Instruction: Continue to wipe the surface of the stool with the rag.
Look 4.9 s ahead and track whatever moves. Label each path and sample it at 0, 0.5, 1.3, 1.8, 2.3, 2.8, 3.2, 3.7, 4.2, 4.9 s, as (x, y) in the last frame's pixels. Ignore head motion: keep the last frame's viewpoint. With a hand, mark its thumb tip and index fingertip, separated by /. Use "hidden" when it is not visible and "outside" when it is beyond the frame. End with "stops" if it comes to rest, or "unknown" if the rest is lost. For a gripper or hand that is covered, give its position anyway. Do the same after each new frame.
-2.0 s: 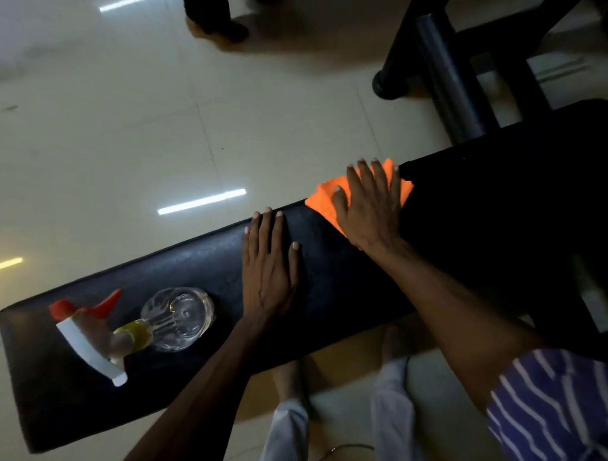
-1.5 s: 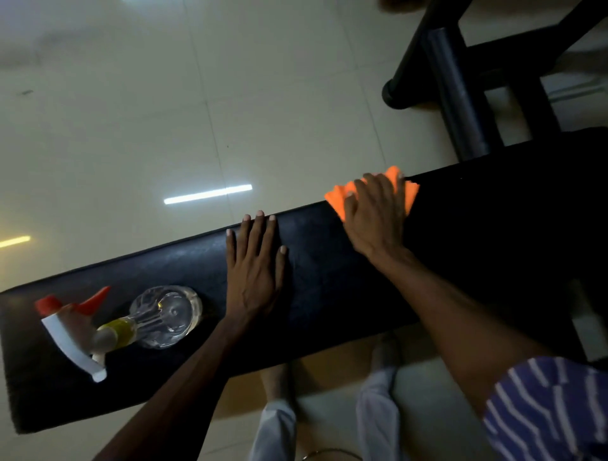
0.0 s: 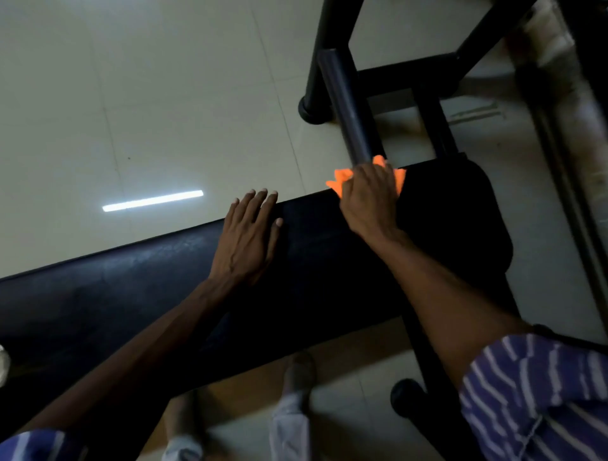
orange cleaning rag: (367, 176) (391, 171) (473, 156) (473, 179) (489, 218) (492, 252) (472, 264) (452, 259) (447, 252) (417, 245)
left hand: (275, 220)/(268, 196) (322, 205)/(315, 184) (403, 198)/(400, 169) (432, 203)/(438, 171) (435, 207)/(442, 173) (451, 225)/(461, 194) (437, 225)/(449, 196) (416, 224)/(435, 197) (411, 223)/(431, 196) (330, 275)/(321, 239)
right hand: (352, 179)/(356, 183) (380, 181)/(379, 171) (474, 164)/(479, 145) (470, 186)/(477, 160) (484, 219)/(496, 195) (493, 258)/(508, 237) (465, 268)/(479, 245) (448, 268)/(457, 238) (444, 258)/(453, 227) (404, 246)/(415, 217)

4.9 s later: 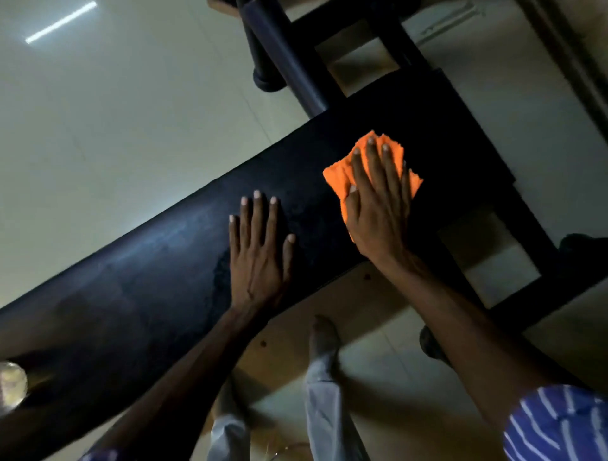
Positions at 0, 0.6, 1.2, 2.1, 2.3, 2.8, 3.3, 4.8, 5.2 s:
orange cleaning rag: (369, 178) (342, 216) (316, 217) (289, 232) (296, 227) (321, 168) (301, 244) (213, 274) (202, 296)
left hand: (286, 233)/(269, 200) (285, 238)/(266, 204) (233, 263)/(218, 230) (199, 284)/(181, 250) (201, 279)/(183, 245) (194, 273)/(178, 238) (197, 283)/(180, 251) (117, 337)/(100, 304) (101, 352)/(82, 320)
right hand: (355, 183)/(359, 149) (342, 229)/(330, 193) (326, 225)/(316, 191) (299, 223)/(298, 184) (303, 227)/(330, 187) (308, 215)/(312, 193) (276, 252)/(288, 217) (194, 289)/(197, 254) (198, 288)/(196, 254)

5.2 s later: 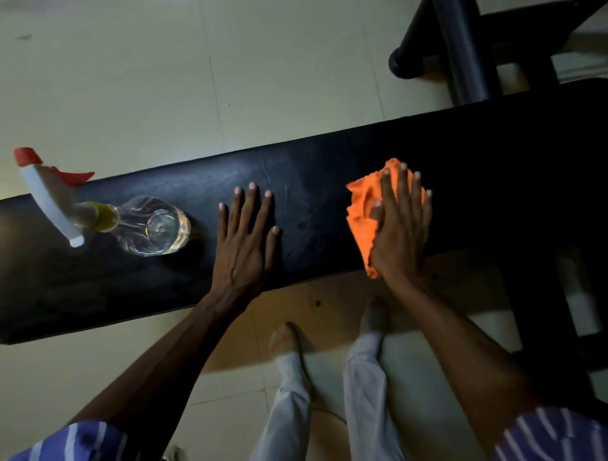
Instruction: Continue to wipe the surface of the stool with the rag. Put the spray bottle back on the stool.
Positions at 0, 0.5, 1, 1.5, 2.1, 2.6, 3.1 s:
orange cleaning rag: (380, 209) (368, 220) (342, 227) (315, 254) (318, 241) (184, 303) (55, 310)
clear spray bottle with white and red trigger: (123, 221) (123, 221) (123, 221) (123, 221) (123, 221) (123, 221) (158, 213)
left hand: (272, 226)/(263, 192) (265, 234)/(257, 200) (264, 235)/(256, 200) (270, 242)/(258, 215) (315, 231)/(304, 246) (159, 302)/(170, 298) (24, 304)/(50, 299)
right hand: (384, 200)/(392, 169) (382, 209)/(390, 178) (351, 216)/(357, 182) (330, 247)/(335, 216) (360, 242)/(348, 232) (232, 246)/(233, 228) (108, 271)/(151, 204)

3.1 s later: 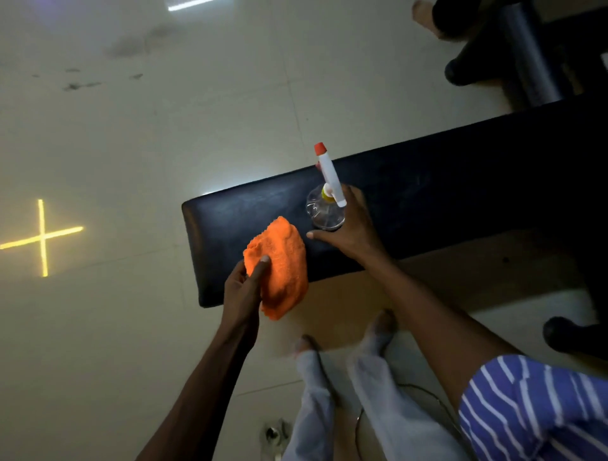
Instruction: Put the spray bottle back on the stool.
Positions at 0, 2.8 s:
orange cleaning rag: (278, 266) outside
clear spray bottle with white and red trigger: (327, 198) outside
left hand: (265, 260)/(269, 260) outside
right hand: (311, 238)/(335, 188) outside

